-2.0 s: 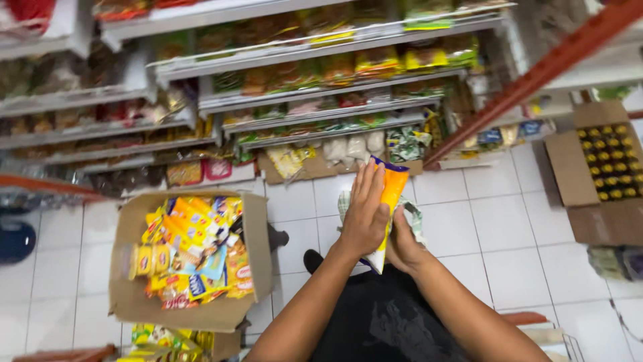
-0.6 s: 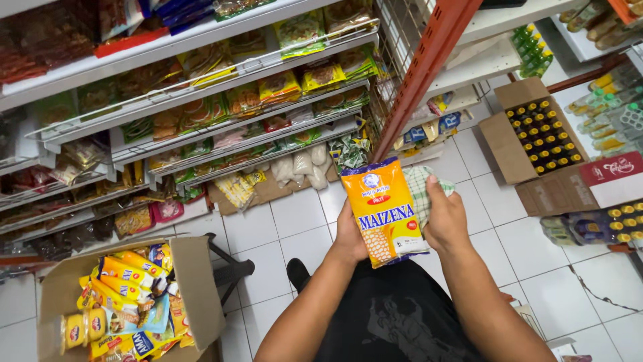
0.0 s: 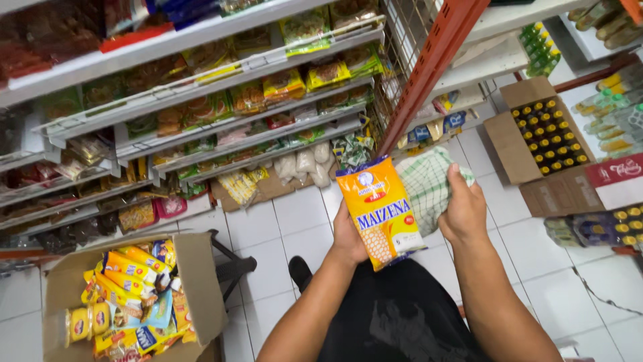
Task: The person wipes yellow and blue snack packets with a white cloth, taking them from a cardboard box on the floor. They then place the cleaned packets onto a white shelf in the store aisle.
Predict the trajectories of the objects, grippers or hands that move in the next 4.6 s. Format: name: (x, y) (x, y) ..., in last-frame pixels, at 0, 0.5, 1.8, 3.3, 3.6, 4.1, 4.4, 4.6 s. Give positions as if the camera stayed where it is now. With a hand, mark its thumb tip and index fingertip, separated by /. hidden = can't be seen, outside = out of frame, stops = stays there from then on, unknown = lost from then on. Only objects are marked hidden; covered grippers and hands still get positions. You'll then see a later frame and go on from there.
yellow and blue Maizena packet: (380, 212) (381, 217) (364, 215) (376, 211) (379, 204) (373, 204) stops
white cloth with green checks: (427, 188) (428, 192) (391, 202) (397, 201) (399, 199) (397, 203) (386, 210) (387, 207)
left hand: (350, 192)/(385, 185) (350, 191)/(387, 184) (342, 195)/(375, 181) (361, 206)/(377, 177) (377, 219)/(360, 181) (379, 217)/(351, 177) (360, 199)/(347, 169) (363, 195)/(355, 167)
right hand: (453, 169)/(437, 164) (444, 185)/(431, 181) (377, 242)/(380, 225) (382, 213)/(378, 185) (384, 205)/(372, 184) (384, 205)/(361, 196) (380, 222)/(372, 229) (382, 222)/(376, 231)

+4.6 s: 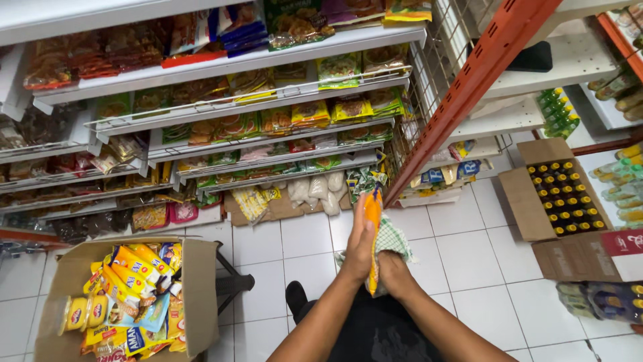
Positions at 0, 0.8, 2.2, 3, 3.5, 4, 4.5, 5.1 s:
yellow and blue Maizena packet: (373, 233) (384, 252) (290, 264) (220, 245) (199, 262) (162, 249) (170, 260) (231, 241)
white cloth with green checks: (390, 241) (409, 227) (329, 268) (178, 286) (139, 255) (168, 285) (213, 301) (253, 293)
left hand: (370, 221)/(365, 194) (398, 240)/(385, 213) (275, 247)/(299, 230) (199, 246)/(219, 227) (174, 248)/(190, 225) (123, 248)/(155, 217) (129, 252)/(174, 225) (215, 217)/(227, 208)
right hand: (383, 255)/(376, 264) (394, 233)/(385, 235) (318, 270)/(312, 261) (187, 307)/(175, 268) (174, 259)/(173, 225) (197, 280)/(195, 251) (232, 254)/(229, 249) (245, 258)/(248, 242)

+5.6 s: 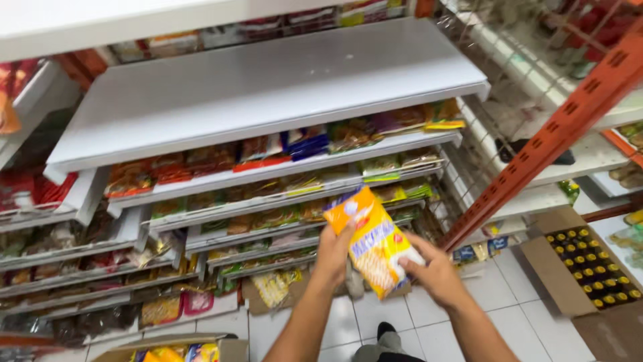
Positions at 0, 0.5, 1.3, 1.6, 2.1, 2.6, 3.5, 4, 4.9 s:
yellow and blue Maizena packet: (373, 240) outside outside outside outside outside outside outside outside
left hand: (354, 219)/(357, 209) outside outside outside outside outside outside outside outside
right hand: (399, 258)/(397, 234) outside outside outside outside outside outside (511, 16)/(498, 24) (485, 57)/(477, 59)

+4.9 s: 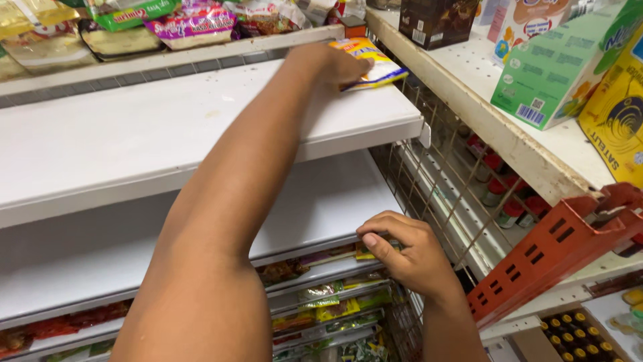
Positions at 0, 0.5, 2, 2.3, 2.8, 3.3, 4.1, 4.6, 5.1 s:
yellow and blue Maizena packet: (369, 63) (354, 66) (328, 62) (328, 59) (328, 56) (328, 60) (333, 65) (328, 59) (323, 51)
left hand: (371, 66)/(349, 70) (369, 70)/(355, 58) (345, 73)/(322, 52) (347, 69)/(318, 59) (348, 65)/(320, 55) (348, 64)/(333, 51) (351, 97)/(335, 83) (341, 94)/(325, 78) (348, 78)/(344, 52)
right hand: (365, 238)/(360, 233) (363, 237)/(357, 233) (358, 239)/(351, 236) (354, 243)/(347, 237) (347, 244)/(341, 239) (352, 238)/(345, 234) (382, 199)/(372, 201) (364, 86)/(355, 74) (352, 88)/(340, 83)

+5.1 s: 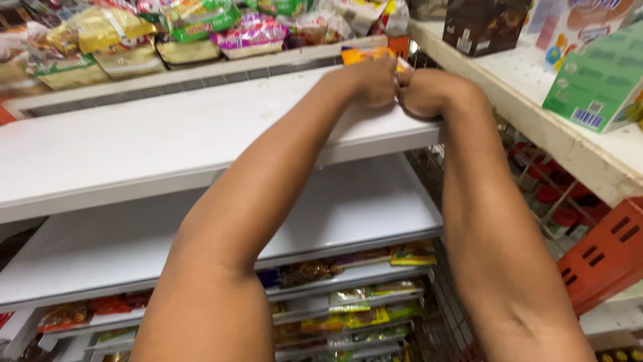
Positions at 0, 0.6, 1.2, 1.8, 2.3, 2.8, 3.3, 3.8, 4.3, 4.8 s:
yellow and blue Maizena packet: (374, 60) (381, 63) (388, 65) (382, 64) (381, 61) (380, 62) (356, 90) hidden hidden hidden
left hand: (398, 87)/(394, 61) (396, 84)/(398, 84) (389, 67)/(384, 68) (398, 68)/(379, 47) (389, 81)/(364, 68) (386, 87)/(366, 70) (324, 175)/(292, 131) outside outside outside
right hand: (401, 96)/(389, 92) (407, 94)/(395, 73) (411, 94)/(405, 77) (402, 92)/(404, 67) (410, 90)/(411, 85) (407, 90)/(409, 84) (389, 88)/(395, 57) outside outside outside

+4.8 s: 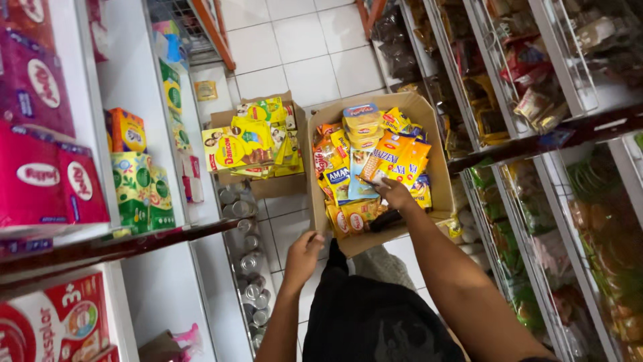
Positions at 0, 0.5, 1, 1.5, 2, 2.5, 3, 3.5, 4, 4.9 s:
white cloth with green checks: (382, 266) (382, 266) (384, 288) (401, 350) outside outside outside outside outside outside
yellow and blue Maizena packet: (381, 163) (368, 194) (455, 213) outside outside outside outside outside outside outside
left hand: (321, 237)/(322, 234) (355, 191)/(367, 193) (425, 209)/(437, 201) (504, 344)/(513, 334) outside outside outside outside outside outside
right hand: (377, 188)/(383, 181) (394, 226)/(391, 222) (381, 302)/(380, 296) outside outside outside outside outside outside outside

